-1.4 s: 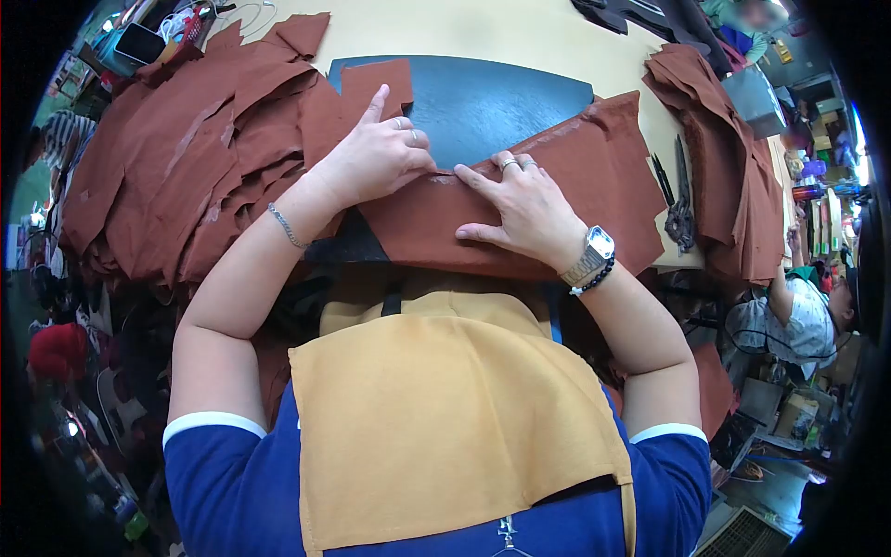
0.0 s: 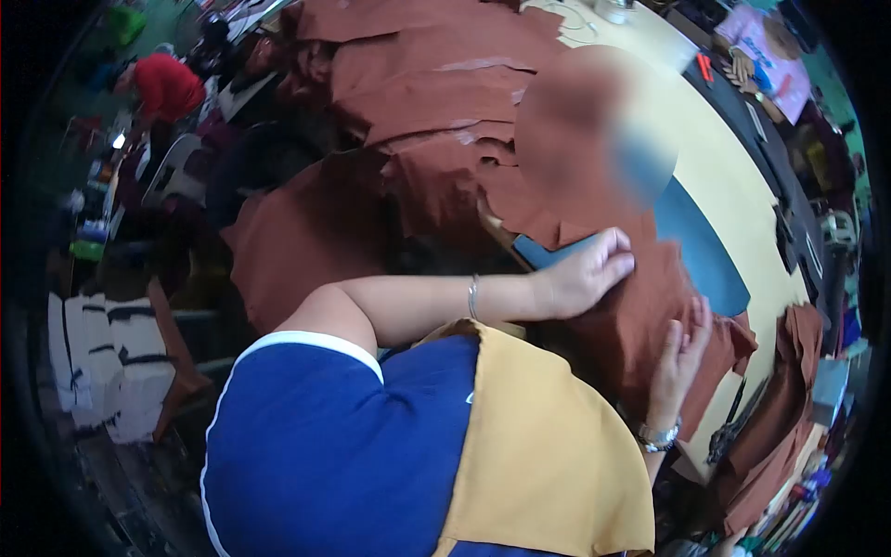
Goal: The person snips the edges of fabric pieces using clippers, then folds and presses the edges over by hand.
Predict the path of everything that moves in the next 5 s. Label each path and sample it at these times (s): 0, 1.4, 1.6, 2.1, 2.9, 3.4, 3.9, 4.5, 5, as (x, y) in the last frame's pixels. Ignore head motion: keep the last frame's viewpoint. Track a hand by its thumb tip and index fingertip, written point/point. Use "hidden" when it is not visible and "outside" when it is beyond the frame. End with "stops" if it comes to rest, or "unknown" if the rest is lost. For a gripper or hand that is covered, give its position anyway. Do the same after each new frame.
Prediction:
rust-brown fabric piece: (651, 313) (400, 255) stops
rust-brown fabric piece: (418, 49) (418, 49) (418, 49) (439, 33) (686, 189) (682, 184) (685, 237) (682, 235) (694, 228)
small black thread clippers: (737, 400) (737, 400) (737, 400) (737, 400) (737, 400) (737, 400) (751, 389) (706, 300) (706, 276)
left hand: (624, 264)/(622, 260) (298, 121)/(309, 119) (398, 50)/(395, 47) (539, 56)/(533, 49) (649, 215)/(677, 170) (605, 140)/(587, 130) (593, 237)/(592, 238) (599, 282)/(606, 281) (612, 263)/(623, 255)
right hand: (677, 323)/(702, 299) (696, 319)/(702, 311) (698, 319)/(701, 311) (697, 319)/(703, 313) (704, 318)/(717, 310) (722, 298)/(743, 264) (748, 386)/(756, 377) (702, 306)/(715, 301) (702, 277)/(713, 280)

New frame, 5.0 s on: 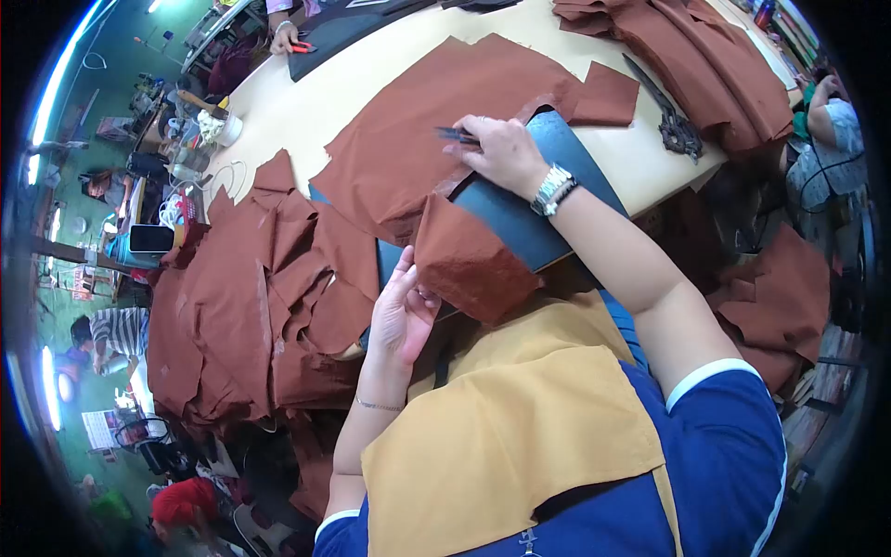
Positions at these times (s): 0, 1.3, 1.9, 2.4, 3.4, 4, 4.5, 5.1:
rust-brown fabric piece: (411, 139) (424, 137) (413, 141) (410, 157) (407, 160) (425, 154) (423, 143) (426, 135)
small black thread clippers: (462, 136) (453, 196) (460, 224) (456, 181) (465, 179) (451, 209) (477, 213) (459, 210)
left hand: (400, 268)/(405, 243) (363, 256)/(410, 234) (384, 246)/(375, 226) (532, 288)/(528, 274) (401, 263)/(353, 239) (404, 253)/(420, 241) (383, 231)/(390, 221) (386, 235)/(389, 222)
right hand: (452, 152)/(462, 133) (426, 219)/(419, 220) (446, 211)/(442, 236) (448, 138)/(427, 162) (447, 187)/(456, 192) (438, 226)/(445, 208) (463, 199)/(453, 226) (449, 194)/(439, 222)

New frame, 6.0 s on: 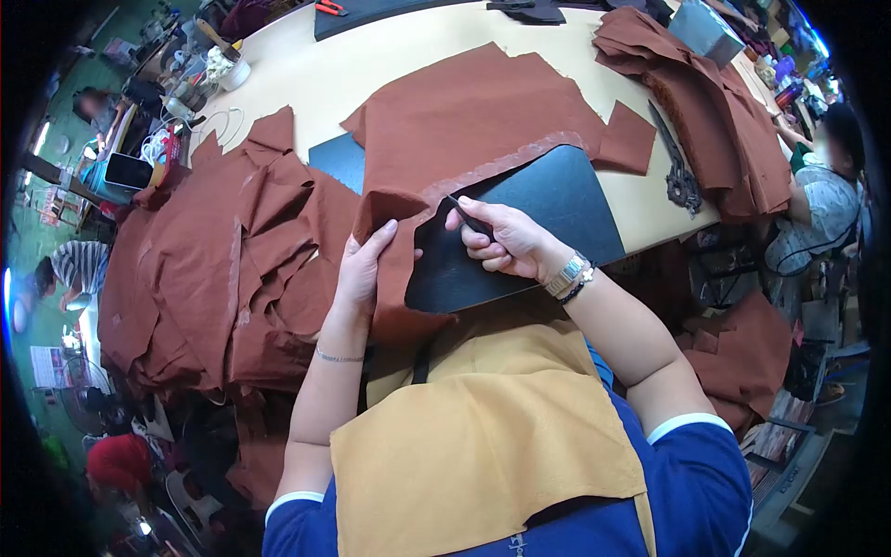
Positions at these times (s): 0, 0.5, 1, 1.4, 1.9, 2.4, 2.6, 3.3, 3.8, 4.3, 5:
rust-brown fabric piece: (452, 125) (454, 142) (428, 112) (423, 124) (425, 122) (419, 122) (413, 123) (423, 121) (420, 127) (427, 159) (485, 251)
small black thread clippers: (471, 219) (513, 175) (535, 169) (550, 165) (521, 174) (514, 172) (517, 174) (549, 166) (654, 167) stops
left hand: (384, 221)/(392, 212) (384, 299)/(370, 268) (491, 165)/(490, 139) (466, 183)/(447, 174) (486, 169)/(480, 167) (484, 169)/(480, 166) (481, 168)/(478, 164) (484, 179)/(473, 177) (466, 187)/(469, 121) (387, 188)/(357, 128) (520, 203)/(512, 154)
right hand: (462, 197)/(449, 226) (482, 198)/(500, 177) (449, 184)/(444, 172) (541, 171)/(548, 155) (518, 160)/(503, 183) (513, 157)/(500, 180) (517, 160)/(503, 183) (551, 152)/(539, 172) (512, 269)/(523, 211) (635, 148)/(630, 146) (582, 176)/(570, 157)

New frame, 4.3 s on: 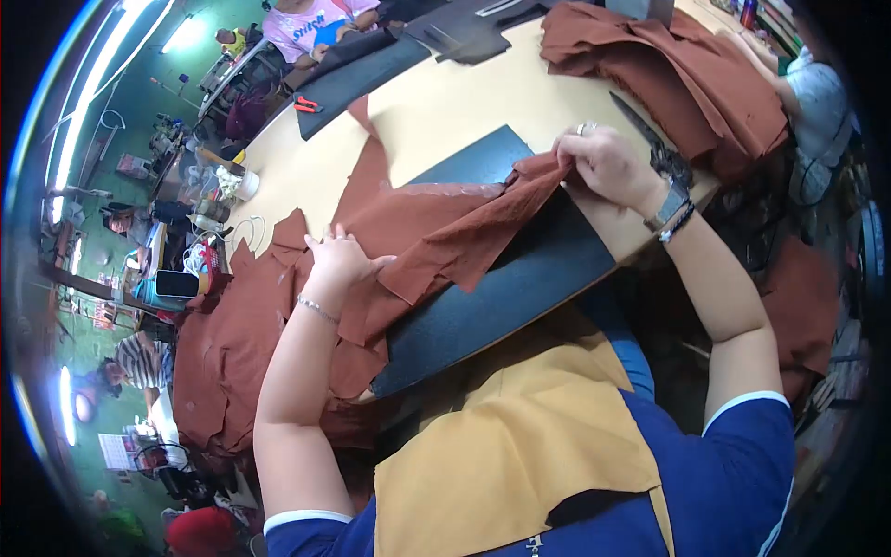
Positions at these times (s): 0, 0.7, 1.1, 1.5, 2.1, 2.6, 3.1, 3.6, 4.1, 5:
rust-brown fabric piece: (404, 237) (473, 301) (489, 306) (488, 303) (482, 306) (474, 303) (459, 306) (463, 297) (516, 264) (529, 271)
left hand: (391, 263)/(355, 218) (497, 248)/(478, 206) (525, 230)/(512, 211) (526, 225)/(519, 205) (496, 226)/(507, 219) (478, 229)/(487, 224) (458, 230)/(464, 224) (428, 261)/(424, 229) (489, 319)/(489, 263) (464, 268)/(462, 258)
right hand: (583, 159)/(574, 161) (549, 203)/(533, 189) (559, 173)/(550, 169) (539, 198)/(525, 194) (548, 209)/(530, 208) (534, 225)/(521, 214) (515, 232)/(490, 220) (569, 229)/(570, 209) (515, 113)/(506, 93) (499, 222)/(479, 201)

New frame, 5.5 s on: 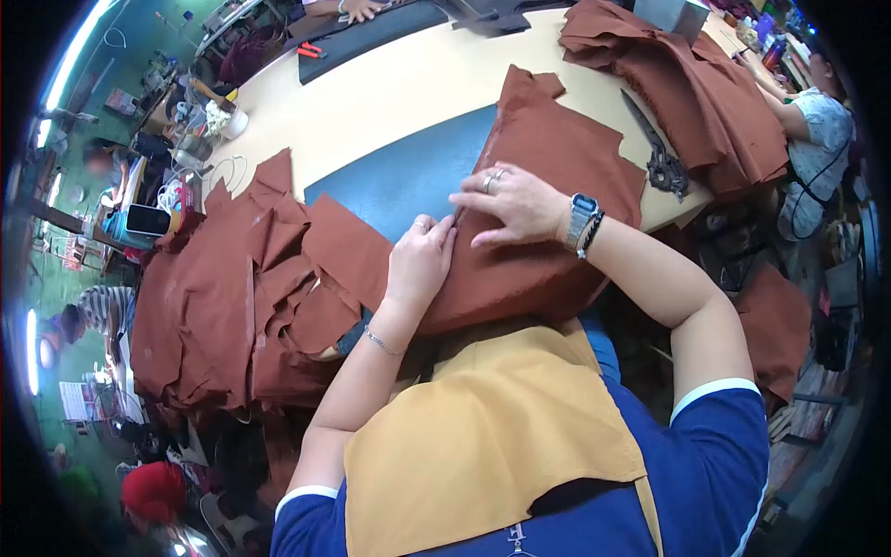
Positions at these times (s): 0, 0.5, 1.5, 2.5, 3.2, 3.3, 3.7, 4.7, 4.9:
rust-brown fabric piece: (515, 251) (508, 261) (504, 243) (437, 256) (197, 548) (204, 553) (293, 480) (256, 463) (256, 463)
rust-brown fabric piece: (206, 299) (206, 299) (206, 299) (206, 299) (206, 299) (206, 299) (206, 299) (220, 299) (217, 280)
left hand: (451, 231)/(450, 219) (428, 257)/(431, 251) (391, 268)/(400, 259) (343, 281)/(348, 271) unknown
right hand: (477, 242)/(458, 196) (465, 276)/(450, 226) (447, 299)/(420, 254) (432, 235)/(431, 190) (483, 198)/(484, 174) stops

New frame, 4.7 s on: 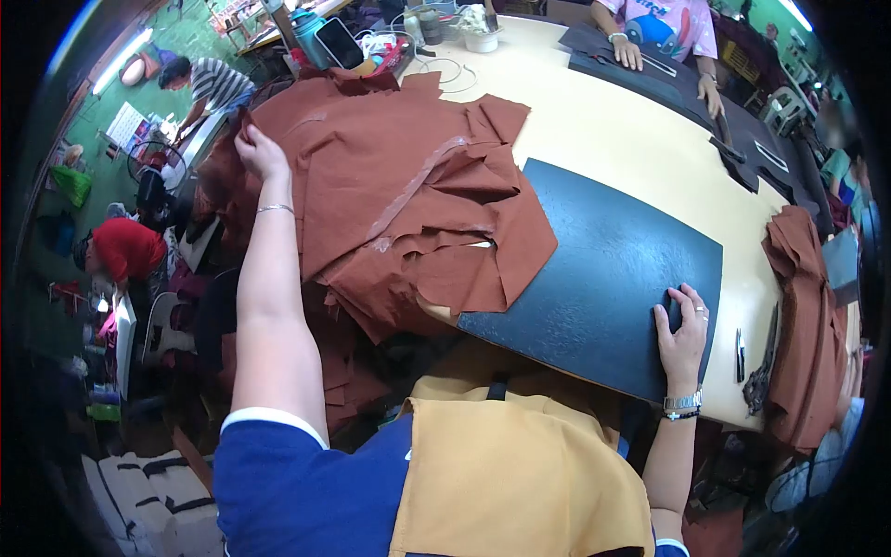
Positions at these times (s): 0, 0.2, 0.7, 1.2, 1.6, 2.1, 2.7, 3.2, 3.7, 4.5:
rust-brown fabric piece: (355, 167) (386, 155) (481, 231) (559, 231) (560, 237) (565, 237) (544, 257) (571, 224) (616, 233) (648, 263)
small black thread clippers: (739, 356) (739, 356) (739, 356) (739, 356) (739, 356) (739, 356) (739, 356) (739, 356) (750, 345) (651, 232)
left hand: (249, 125)/(246, 129) (346, 76)/(343, 73) (598, 413)/(608, 402) (461, 248)/(485, 194) (339, 114)/(349, 95) (487, 300)/(503, 290) (544, 330)/(564, 342) (534, 223)/(520, 190) (538, 256)/(534, 248) (668, 348)/(687, 380)
right hand: (662, 310)/(674, 294) (663, 308)/(675, 293) (612, 320)/(631, 283) (709, 319)/(723, 299) (702, 320)/(716, 298) (694, 321)/(701, 311) (653, 275)/(654, 267) (727, 245)/(725, 248) (751, 356)/(758, 344) (637, 243)/(656, 226)

